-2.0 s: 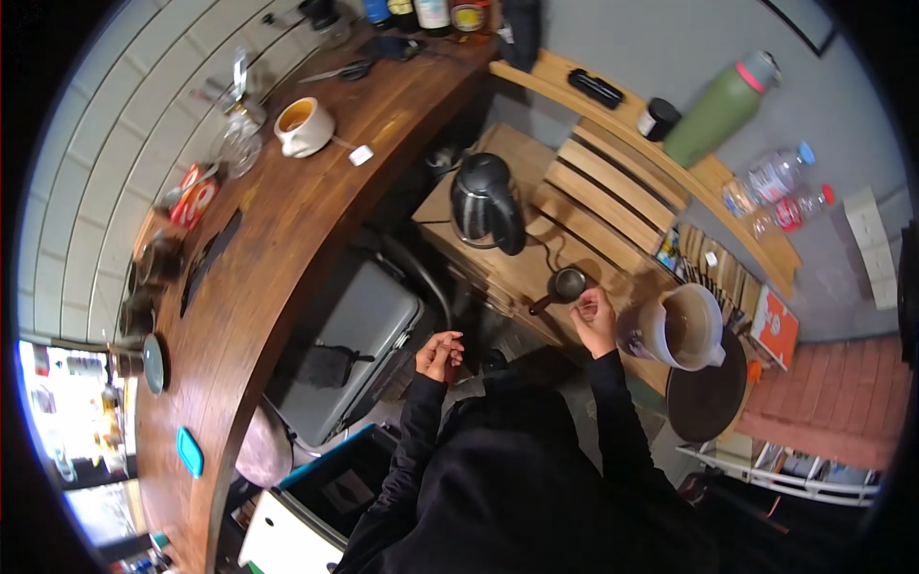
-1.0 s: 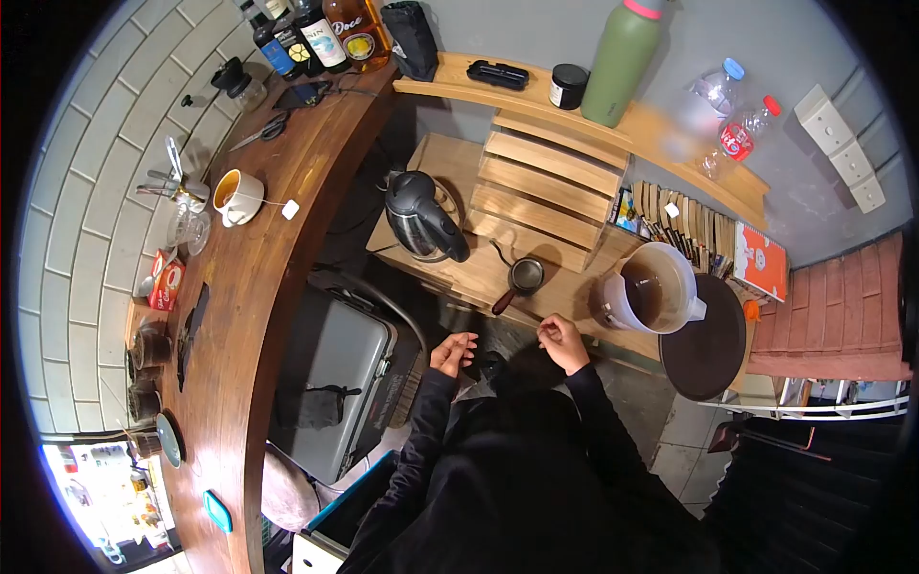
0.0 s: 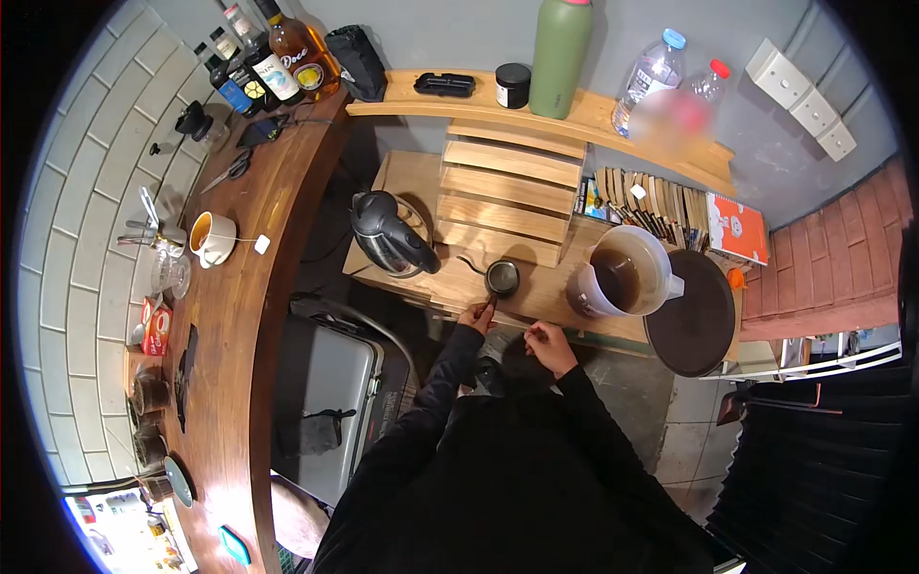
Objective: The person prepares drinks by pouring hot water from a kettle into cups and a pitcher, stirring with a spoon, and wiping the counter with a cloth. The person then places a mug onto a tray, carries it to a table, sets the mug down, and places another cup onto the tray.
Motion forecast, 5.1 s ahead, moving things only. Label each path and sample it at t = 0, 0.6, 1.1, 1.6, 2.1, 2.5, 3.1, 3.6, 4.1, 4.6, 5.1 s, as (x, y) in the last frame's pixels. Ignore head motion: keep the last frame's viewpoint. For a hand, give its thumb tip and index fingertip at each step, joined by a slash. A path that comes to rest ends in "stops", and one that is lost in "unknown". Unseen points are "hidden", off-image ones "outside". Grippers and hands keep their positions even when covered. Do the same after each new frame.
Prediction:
small black gooseneck kettle: (501, 278) (503, 279) (500, 281) (478, 318) (437, 406) (430, 505) outside outside outside stops
left hand: (490, 303)/(490, 304) (491, 291)/(496, 303) (492, 302)/(492, 305) (477, 340)/(476, 340) (446, 422)/(444, 422) (451, 504)/(451, 505) outside outside outside stops
right hand: (527, 335)/(528, 337) (531, 334)/(531, 336) (539, 341)/(536, 341) (524, 341)/(520, 343) (475, 380)/(472, 386) (451, 466)/(452, 473) outside outside outside outside outside

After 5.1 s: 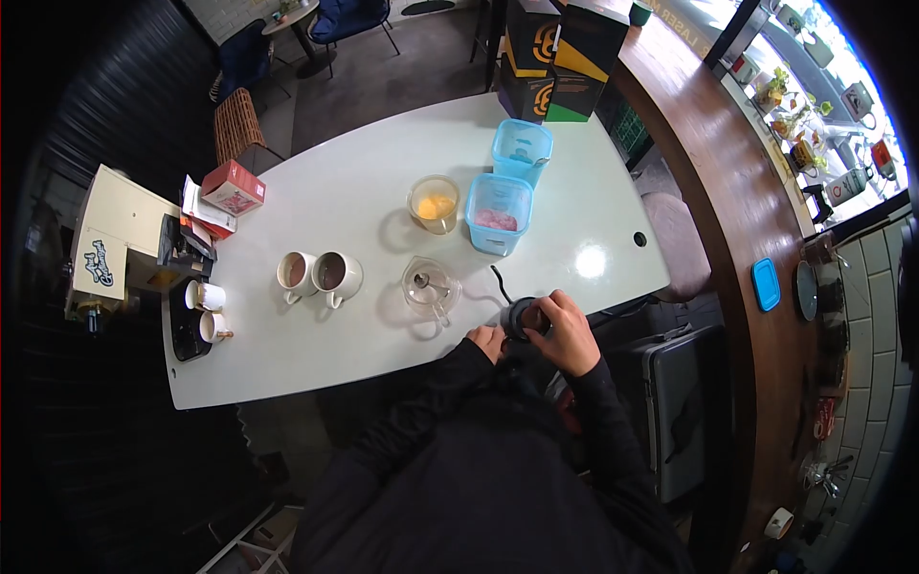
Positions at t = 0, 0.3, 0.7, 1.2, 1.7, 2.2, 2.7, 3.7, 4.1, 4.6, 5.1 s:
small black gooseneck kettle: (521, 321) (521, 321) (535, 315) (558, 297) (564, 295) (567, 293) (577, 291) (624, 276) (619, 248) (611, 209) (613, 209)
black kettle lid with brown knob: (530, 317) (530, 317) (541, 309) (567, 291) (573, 290) (575, 288) (587, 284) (640, 267) (632, 238) (621, 199) (623, 199)
left hand: (501, 330)/(496, 340) (502, 328)/(498, 343) (517, 321)/(518, 345) (548, 308)/(556, 328) (510, 314)/(518, 330) (446, 336)/(453, 348) (404, 311)/(391, 295) (450, 296)/(405, 258) (451, 292)/(411, 255) (451, 291)/(414, 253) (444, 287)/(417, 243)
right hand: (534, 331)/(539, 307) (534, 331)/(539, 304) (554, 335)/(568, 307) (560, 347)/(586, 314) (544, 352)/(588, 307) (559, 336)/(588, 285) (587, 324)/(601, 280) (636, 309)/(654, 264) (630, 274)/(645, 232) (617, 232)/(636, 194) (688, 353)/(702, 344)

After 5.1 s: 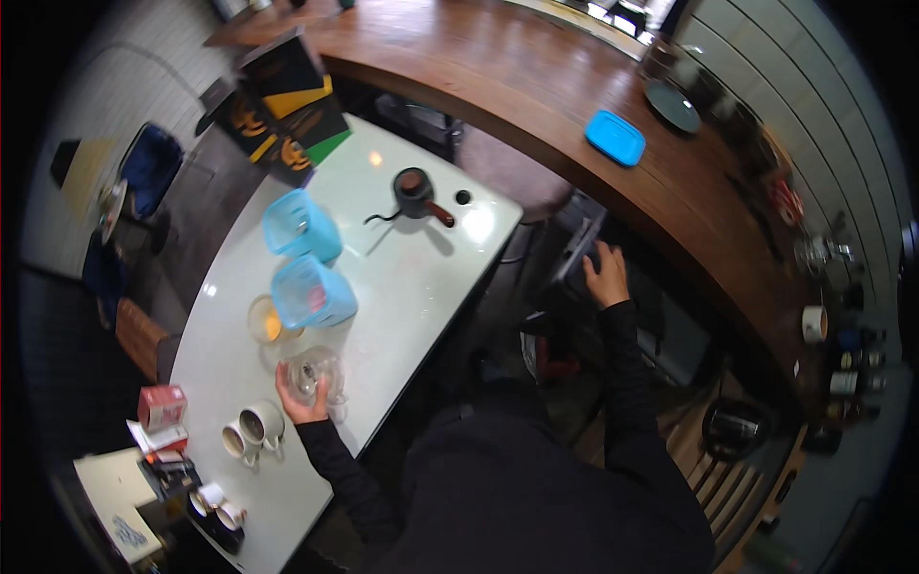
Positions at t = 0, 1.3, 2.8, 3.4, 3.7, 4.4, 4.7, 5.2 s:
dark gray cloth: (586, 273) (477, 267) (370, 334) (435, 300) (477, 249) (387, 368) (469, 299) (542, 370)
clear glass server: (313, 377) (310, 374) (307, 405) (307, 408) (307, 408) (308, 405) (308, 404) (314, 372)
metal spoon: hidden (307, 373) (303, 410) (302, 412) (304, 413) (304, 411) (304, 409) (313, 375)
left hand: (323, 381)/(281, 363) (319, 390)/(271, 377) (313, 421)/(268, 403) (312, 423)/(271, 406) (313, 423)/(271, 406) (313, 423)/(271, 406) (314, 420)/(272, 402) (321, 386)/(276, 362)
right hand: (586, 260)/(595, 240) (439, 311)/(438, 285) (336, 396)/(321, 368) (404, 369)/(383, 344) (425, 299)/(422, 270) (387, 431)/(353, 422) (457, 368)/(425, 353) (547, 374)/(542, 366)

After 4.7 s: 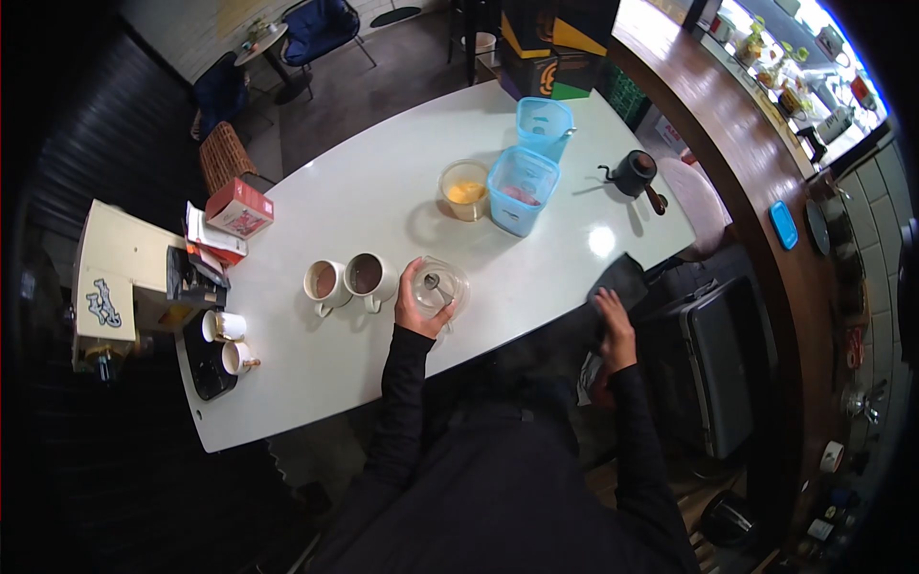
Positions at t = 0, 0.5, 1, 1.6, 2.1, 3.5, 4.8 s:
dark gray cloth: (619, 284) (632, 381) (724, 365) stops
clear glass server: (438, 288) (471, 261) stops
metal spoon: (439, 288) (475, 261) hidden hidden hidden hidden hidden
left hand: (454, 302)/(418, 261) (488, 273)/(456, 224) (487, 294)/(466, 219) (698, 406)/(701, 412) (707, 505)/(702, 508) outside outside
right hand: (609, 328)/(596, 300) (662, 376)/(659, 368) (720, 394)/(716, 388) (669, 446)/(663, 441) outside outside outside

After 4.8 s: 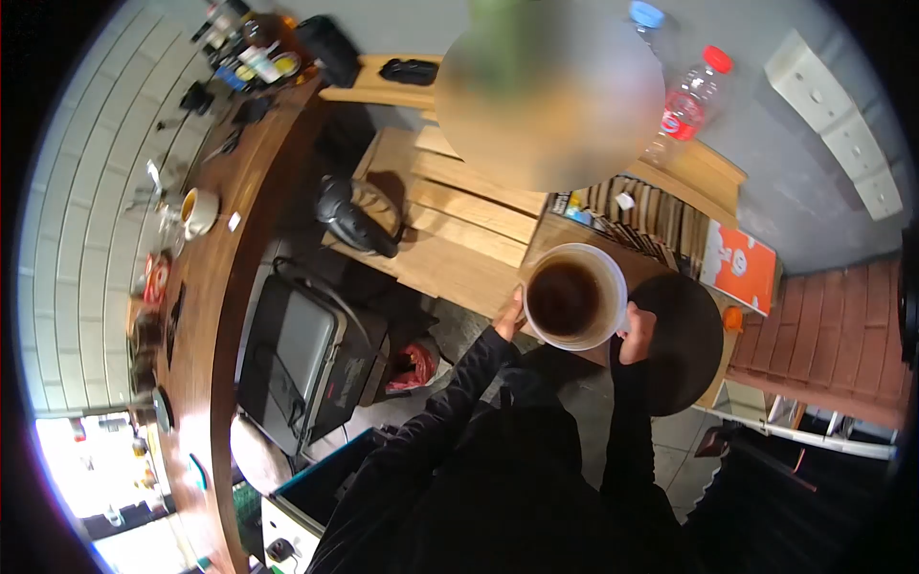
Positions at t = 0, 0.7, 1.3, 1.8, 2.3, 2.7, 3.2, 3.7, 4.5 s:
translucent plastic pitcher: (573, 297) (515, 444) hidden hidden hidden hidden hidden hidden hidden
left hand: (512, 290)/(524, 283) (371, 503)/(368, 486) outside outside outside outside outside outside outside
right hand: (630, 307)/(624, 326) (384, 427)/(387, 424) outside outside outside outside outside outside outside

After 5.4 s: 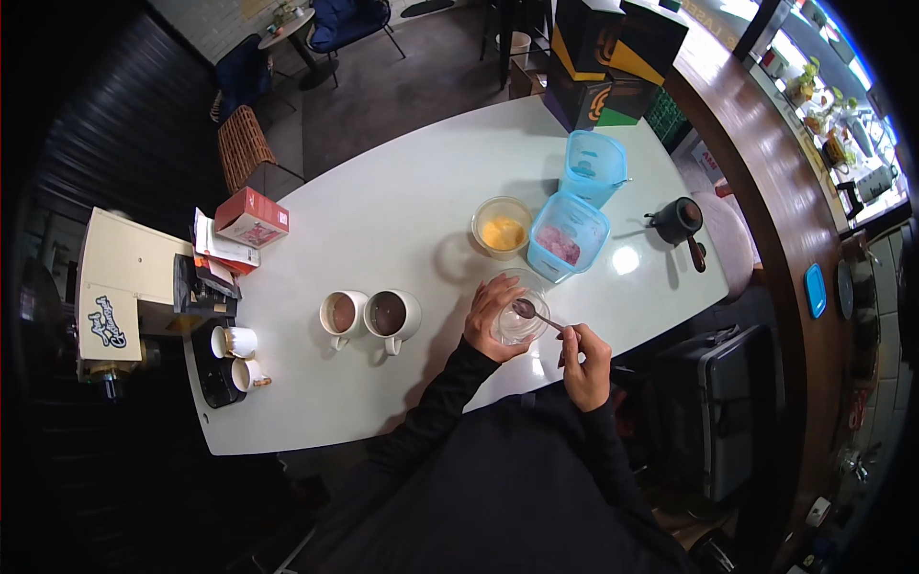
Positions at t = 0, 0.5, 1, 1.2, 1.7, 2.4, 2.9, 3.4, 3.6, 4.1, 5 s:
clear glass server: (520, 316) (512, 312) (510, 309) (509, 308) (504, 305) (499, 297) (495, 305) stops
metal spoon: (541, 317) (517, 324) (515, 323) (514, 322) (507, 319) (498, 304) stops
white mug with dark drink: (391, 314) (391, 314) (391, 314) (391, 314) (391, 314) (391, 314) (391, 314) (391, 314) (391, 314) (391, 314) (408, 373)
left hand: (528, 337)/(524, 291) (525, 334)/(510, 287) (525, 330)/(505, 284) (527, 329)/(501, 280) (517, 330)/(486, 277) (500, 332)/(464, 286) (406, 347)/(393, 331) (332, 355)/(316, 346) (338, 350)/(329, 341) (347, 352)/(353, 354) (331, 368)/(327, 361)
right hand: (566, 331)/(564, 339) (537, 332)/(544, 339) (530, 330)/(538, 335) (529, 324)/(537, 331) (521, 319)/(530, 325) (513, 303)/(528, 314) (513, 301)/(526, 306) (529, 299)/(542, 305) (500, 326)/(511, 330) (401, 370)/(398, 344) (411, 403)/(405, 409)

